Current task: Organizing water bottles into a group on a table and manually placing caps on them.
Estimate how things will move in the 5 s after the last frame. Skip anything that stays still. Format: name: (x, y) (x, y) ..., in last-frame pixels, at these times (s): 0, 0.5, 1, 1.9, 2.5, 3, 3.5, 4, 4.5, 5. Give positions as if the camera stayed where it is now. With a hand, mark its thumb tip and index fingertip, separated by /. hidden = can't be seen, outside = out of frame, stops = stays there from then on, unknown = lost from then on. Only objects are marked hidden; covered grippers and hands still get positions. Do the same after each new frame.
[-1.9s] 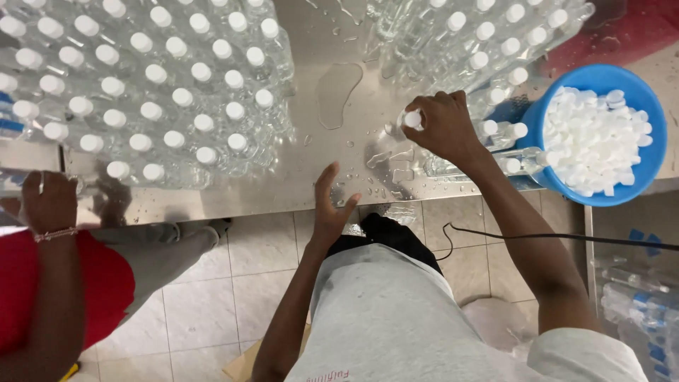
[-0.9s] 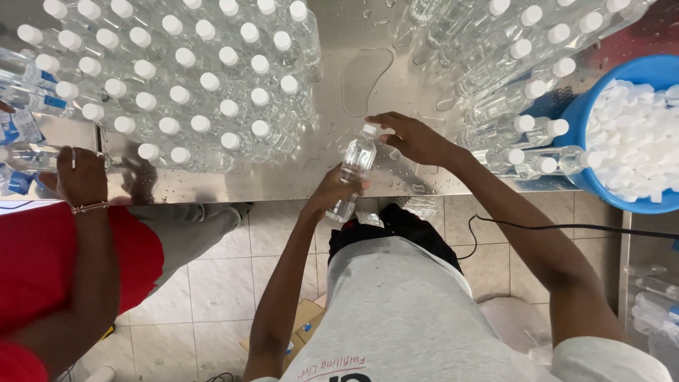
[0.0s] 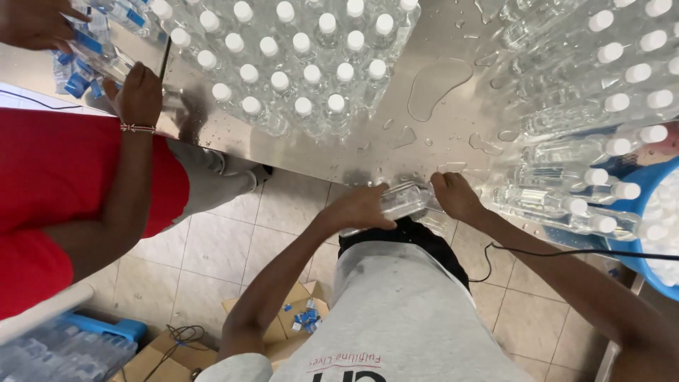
clear water bottle with white cap: (395, 203) (294, 155) (286, 128) stops
clear water bottle with white cap: hidden hidden (557, 176) (401, 168) (411, 175) (411, 190) (366, 189) (249, 145) stops
clear water bottle with white cap: hidden hidden hidden hidden hidden hidden hidden hidden (534, 199) (517, 197)
left hand: (398, 229)/(390, 190) (318, 151)/(273, 149) (300, 127)/(241, 132) (414, 164)/(408, 162) (410, 171)/(417, 167) (419, 214)/(418, 182) (366, 184)/(375, 173) (273, 136)/(222, 138) (264, 141)/(216, 149) (433, 212)/(428, 179)
right hand: (435, 176)/(443, 200) (464, 169)/(465, 189) (568, 175)/(583, 171) (463, 151)/(460, 137) (441, 135)/(430, 123) (451, 157)/(433, 146) (403, 169)/(405, 206) (463, 175)/(446, 172) (556, 171)/(564, 161) (516, 198)/(529, 190)

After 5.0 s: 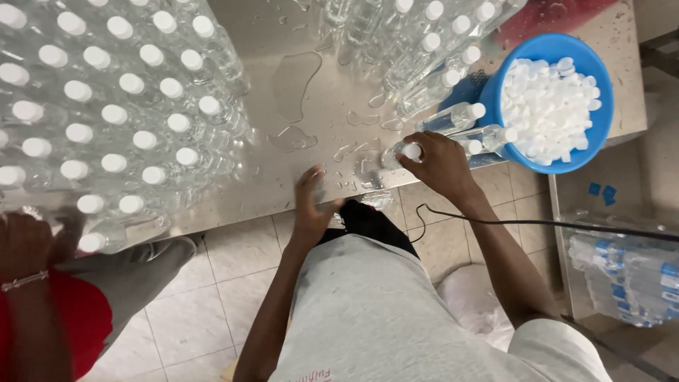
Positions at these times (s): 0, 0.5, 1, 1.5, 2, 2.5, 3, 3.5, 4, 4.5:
clear water bottle with white cap: (399, 156) (318, 179) (317, 192) (323, 177) (298, 244) (274, 211) (141, 236) (101, 230) (79, 229) outside
left hand: (343, 202)/(323, 175) (334, 182)/(328, 179) (331, 196)/(331, 186) (322, 192)/(317, 157) (323, 255)/(327, 217) (293, 212)/(284, 185) (180, 205)/(128, 241) (140, 231)/(94, 220) (117, 242)/(89, 209) (199, 235)/(184, 237)
right hand: (398, 158)/(406, 145) (360, 132)/(356, 114) (337, 143)/(328, 135) (350, 135)/(351, 154) (353, 208)/(354, 184) (314, 168)/(342, 185) (336, 145)/(347, 174) (337, 158)/(346, 181) (380, 117)/(386, 130) (396, 62)/(408, 52)

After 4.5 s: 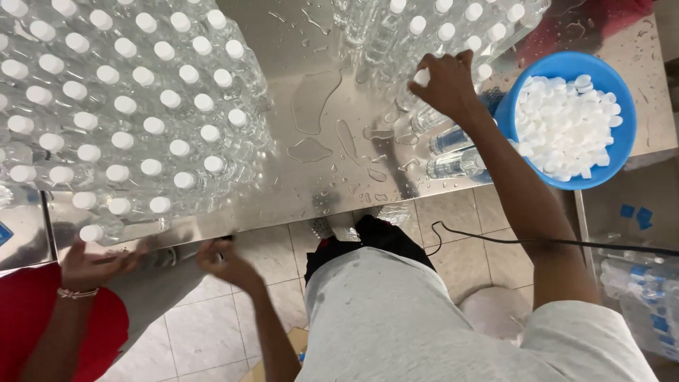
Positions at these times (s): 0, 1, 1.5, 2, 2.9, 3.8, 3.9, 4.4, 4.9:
clear water bottle with white cap: (410, 93) (332, 176) (350, 170) (320, 235) (152, 249) (130, 232) stops
clear water bottle with white cap: hidden hidden hidden hidden hidden (394, 66) (384, 80) (336, 161) (331, 178)
left hand: (222, 242)/(208, 244) (350, 177)/(342, 176) (361, 198)/(343, 168) (334, 253)/(343, 237) (174, 225)/(141, 246) (171, 268)/(158, 276) (236, 246)/(219, 254) (349, 178)/(342, 157) (343, 186)/(342, 176)
right hand: (408, 83)/(420, 74) (364, 139)/(357, 129) (362, 134)/(352, 134) (367, 211)/(374, 190) (350, 159)/(359, 180) (398, 43)/(412, 31) (387, 62)/(397, 43) (356, 110)/(354, 102) (353, 131)/(339, 119)

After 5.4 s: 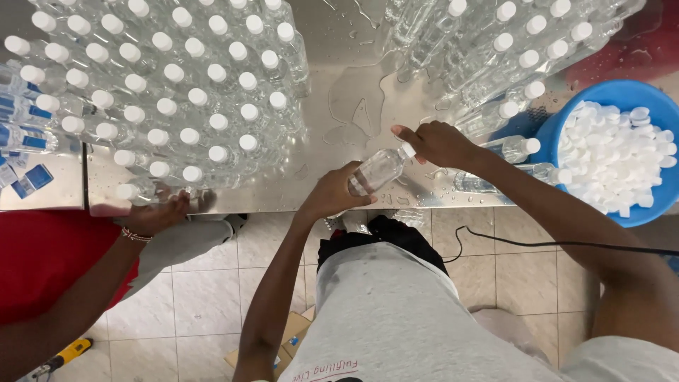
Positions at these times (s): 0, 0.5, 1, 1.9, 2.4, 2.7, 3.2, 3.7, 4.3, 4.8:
clear water bottle with white cap: (376, 173) (350, 224) (311, 206) (162, 192) stops
clear water bottle with white cap: hidden hidden hidden (419, 56) (361, 149) (343, 173) (349, 178) (356, 196) (314, 211) (190, 212)
left hand: (372, 201)/(370, 170) (351, 241)/(363, 213) (317, 220)/(299, 196) (196, 202)/(145, 215) (379, 184)/(364, 145) (356, 181)/(348, 167) (361, 194)/(361, 170) (359, 222)/(361, 181) (302, 218)/(307, 196) (207, 195)/(169, 217)
right hand: (394, 129)/(423, 165) (401, 184)/(407, 191) (354, 152)/(375, 197) (424, 37)/(441, 24) (372, 121)/(369, 105) (389, 136)/(388, 124) (377, 138)/(370, 126) (386, 156)/(395, 165) (341, 175)/(364, 199) (452, 28)/(457, 22)

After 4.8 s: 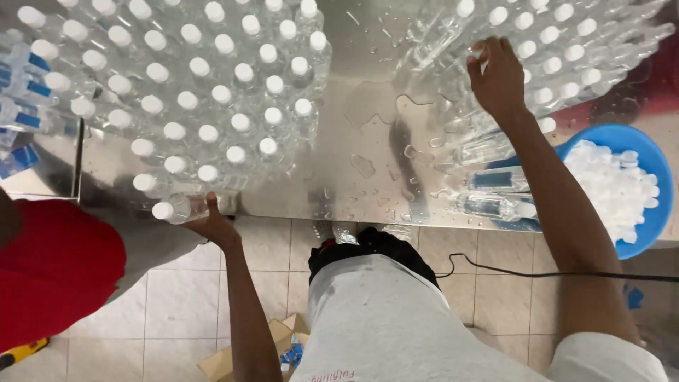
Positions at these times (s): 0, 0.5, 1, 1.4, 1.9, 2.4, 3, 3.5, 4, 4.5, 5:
clear water bottle with white cap: (189, 208) (200, 199) stops
clear water bottle with white cap: hidden (417, 67) (383, 172) (353, 184) (367, 188) (364, 226) (320, 210) (233, 208) (234, 203) stops
clear water bottle with white cap: hidden hidden hidden hidden hidden hidden hidden hidden (417, 33) (397, 145) (381, 172)
left hand: (209, 191)/(166, 211) (235, 223)/(195, 236) (396, 203)/(391, 156) (369, 191)/(362, 177) (375, 208)/(373, 178) (359, 237)/(385, 222) (334, 221)/(313, 201) (253, 196)/(210, 218) (251, 200)/(208, 217) (410, 176)/(377, 120) (402, 169)/(387, 163)
right hand: (473, 56)/(477, 51) (427, 46)/(442, 29) (405, 140)/(399, 118) (406, 163)/(401, 153) (397, 150)/(385, 138) (406, 201)/(408, 182) (352, 166)/(375, 201) (458, 38)/(465, 27) outside (408, 127)/(405, 114) (452, 126)/(445, 111)

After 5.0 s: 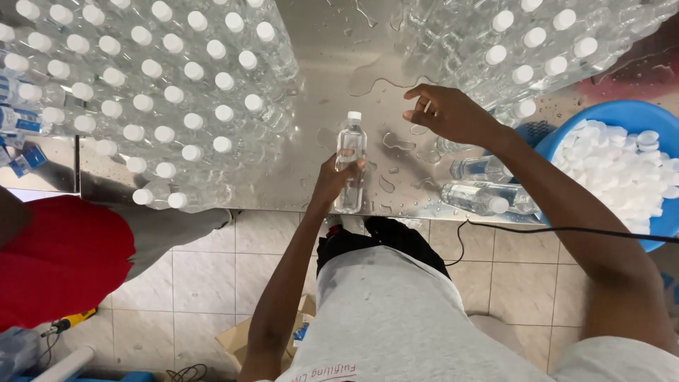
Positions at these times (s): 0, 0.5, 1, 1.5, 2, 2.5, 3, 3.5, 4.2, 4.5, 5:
clear water bottle with white cap: (350, 163) (367, 179) (362, 199) (349, 198) (282, 184) (222, 183) stops
clear water bottle with white cap: hidden hidden hidden hidden hidden hidden (426, 38) (364, 147) (359, 169) (359, 187) (354, 224)
left hand: (366, 162)/(357, 154) (387, 189)/(380, 161) (375, 211)/(382, 189) (361, 212)/(350, 177) (302, 188)/(265, 175) (240, 200)/(234, 195) (309, 190)/(307, 180) (375, 165)/(351, 116) (370, 170)/(369, 160) (369, 207)/(371, 176) (352, 226)/(360, 206)
right hand: (409, 115)/(406, 99) (397, 138)/(382, 125) (396, 154)/(392, 135) (381, 150)/(397, 168) (267, 188)/(272, 171) (268, 146)/(266, 135) (429, 13)/outside (375, 111)/(376, 99) (385, 125)/(368, 110) (389, 146)/(392, 151) (392, 206)/(401, 184)

